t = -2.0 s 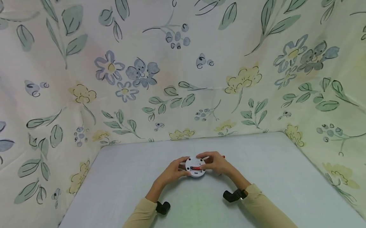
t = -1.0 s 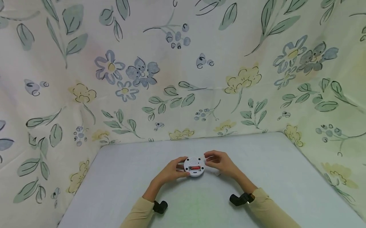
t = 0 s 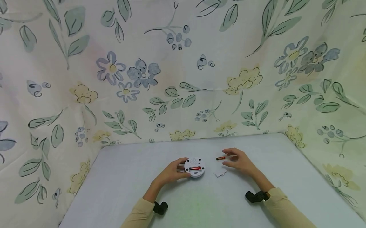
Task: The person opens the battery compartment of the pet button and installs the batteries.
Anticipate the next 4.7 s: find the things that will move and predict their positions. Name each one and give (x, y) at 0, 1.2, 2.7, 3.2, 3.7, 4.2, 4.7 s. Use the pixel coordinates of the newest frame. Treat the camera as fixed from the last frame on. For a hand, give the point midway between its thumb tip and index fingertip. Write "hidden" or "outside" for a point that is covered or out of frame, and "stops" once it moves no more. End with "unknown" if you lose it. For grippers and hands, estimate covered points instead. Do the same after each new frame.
red and black battery: (221, 158) (222, 157) (213, 159) (212, 160) (211, 161) (209, 160) (207, 160)
right hand: (223, 158) (224, 160) (216, 159) (213, 158) (211, 159) (209, 158) (206, 159)

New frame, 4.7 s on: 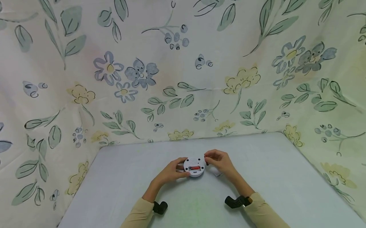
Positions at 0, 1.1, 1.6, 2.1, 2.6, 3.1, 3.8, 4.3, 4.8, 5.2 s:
red and black battery: (206, 160) (198, 162) (196, 163) (194, 165) (192, 167) (192, 168) (195, 171) stops
right hand: (205, 158) (197, 161) (194, 164) (193, 165) (190, 168) (189, 170) (195, 170) (191, 174) stops

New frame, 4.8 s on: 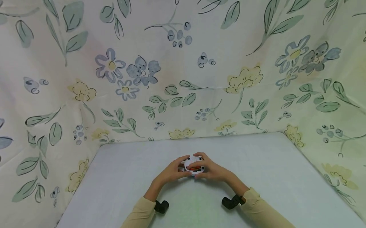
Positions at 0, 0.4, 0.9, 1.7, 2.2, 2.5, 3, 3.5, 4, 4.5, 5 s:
white battery cover: hidden hidden hidden (219, 172) (219, 172) (219, 172) (221, 171) (222, 170) (221, 167) (214, 164) (204, 166)
right hand: (191, 174) (192, 174) (194, 175) (213, 166) (219, 169) (220, 171) (220, 173) (221, 173) (220, 170) (213, 166) (203, 168)

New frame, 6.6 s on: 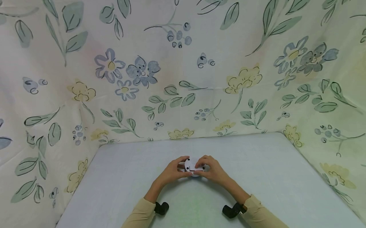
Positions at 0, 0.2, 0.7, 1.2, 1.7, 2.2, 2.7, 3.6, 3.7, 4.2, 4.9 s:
right hand: (195, 172) (195, 172) (195, 172) (195, 171) (195, 166) (194, 164) (195, 163) (198, 167) (198, 167) (197, 165) (195, 164)

